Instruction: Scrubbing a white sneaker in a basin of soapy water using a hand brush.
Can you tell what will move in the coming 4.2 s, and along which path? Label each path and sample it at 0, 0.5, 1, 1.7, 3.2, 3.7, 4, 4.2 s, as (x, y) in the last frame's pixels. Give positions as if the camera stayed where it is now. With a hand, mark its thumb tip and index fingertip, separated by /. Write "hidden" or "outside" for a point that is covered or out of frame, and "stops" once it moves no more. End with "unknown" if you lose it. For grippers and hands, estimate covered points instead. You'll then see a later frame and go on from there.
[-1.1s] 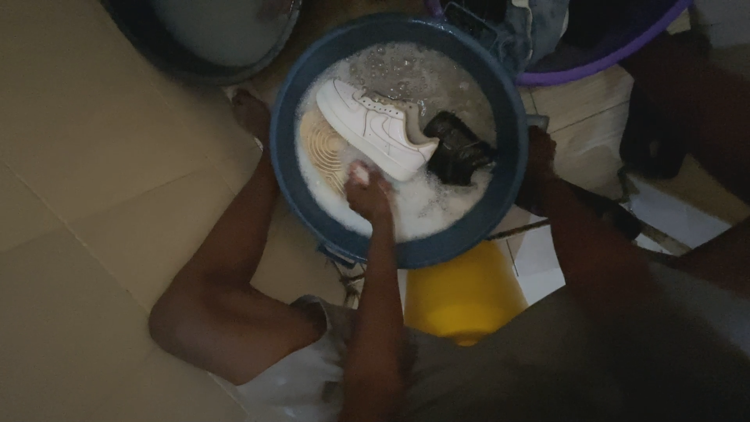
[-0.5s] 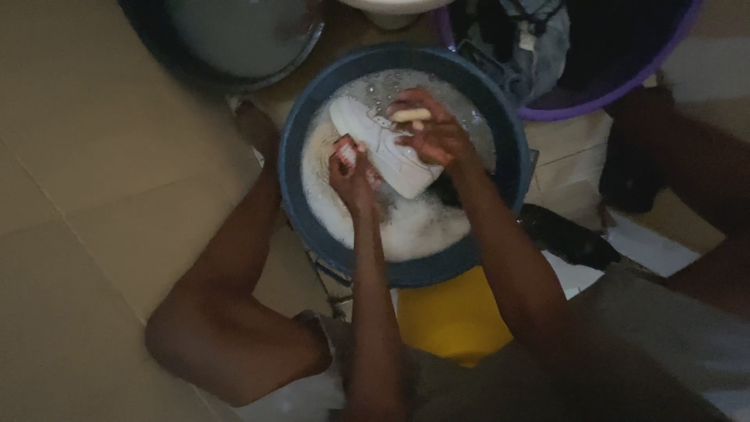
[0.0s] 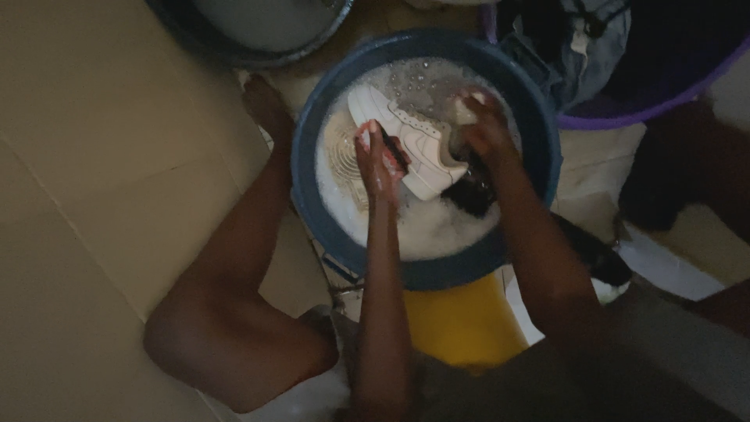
white low-top sneaker: (407, 141) (407, 141) (407, 141) (407, 141) (402, 147) (415, 137) (402, 154) (424, 168)
black hand brush with red and white bristles: (390, 150) (383, 153) (422, 157) (429, 184) (464, 167) (504, 162) (548, 181) (540, 171)
cream bar of soap: (466, 109) (403, 149) (470, 104) (430, 141) hidden hidden hidden hidden
left hand: (371, 117)/(379, 124) (394, 126)/(407, 123) (408, 133)/(412, 131) (419, 139)/(420, 134) (382, 128)/(374, 141) (406, 122)/(402, 112) (425, 159)/(360, 139) (445, 190)/(375, 149)
right hand: (465, 96)/(465, 90) (401, 157)/(394, 145) (459, 92)/(459, 84) (421, 135)/(420, 128) (465, 136)/(450, 147) (507, 135)/(494, 133) (612, 159)/(551, 149) (580, 153)/(550, 136)

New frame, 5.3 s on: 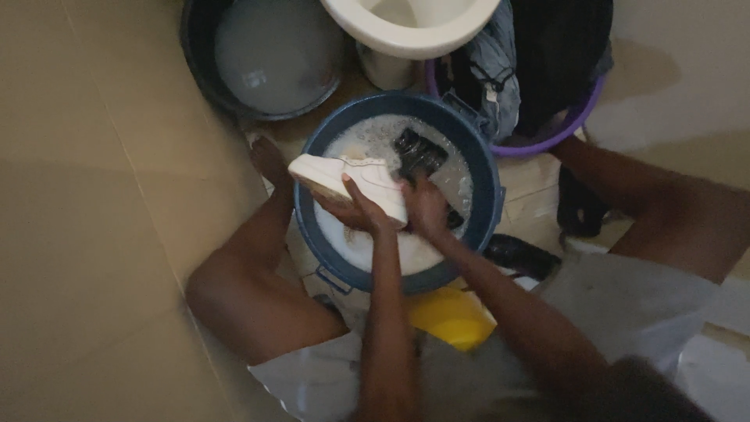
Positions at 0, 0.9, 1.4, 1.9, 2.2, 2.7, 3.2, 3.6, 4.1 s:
white low-top sneaker: (352, 185) (353, 182) (366, 190) (370, 185) (365, 180) (386, 175) (379, 166) (378, 180) (389, 166)
black hand brush with red and white bristles: (409, 183) (410, 172) (424, 168) (412, 205) (419, 194) (424, 160) (406, 188) (415, 160) (398, 194)
left hand: (345, 172)/(313, 190) (343, 167)/(313, 189) (342, 168)/(330, 183) (342, 178)/(350, 179) (338, 185)/(348, 178) (369, 163)/(383, 150) (374, 161)/(392, 157) (376, 170)/(388, 168) (379, 168)/(392, 165)
right hand: (391, 192)/(403, 183) (392, 181)/(405, 168) (410, 175)/(419, 163) (401, 203)/(408, 190) (413, 182)/(417, 170) (416, 161)/(427, 138) (401, 189)/(410, 167) (412, 168)/(423, 147) (399, 180)/(401, 167)

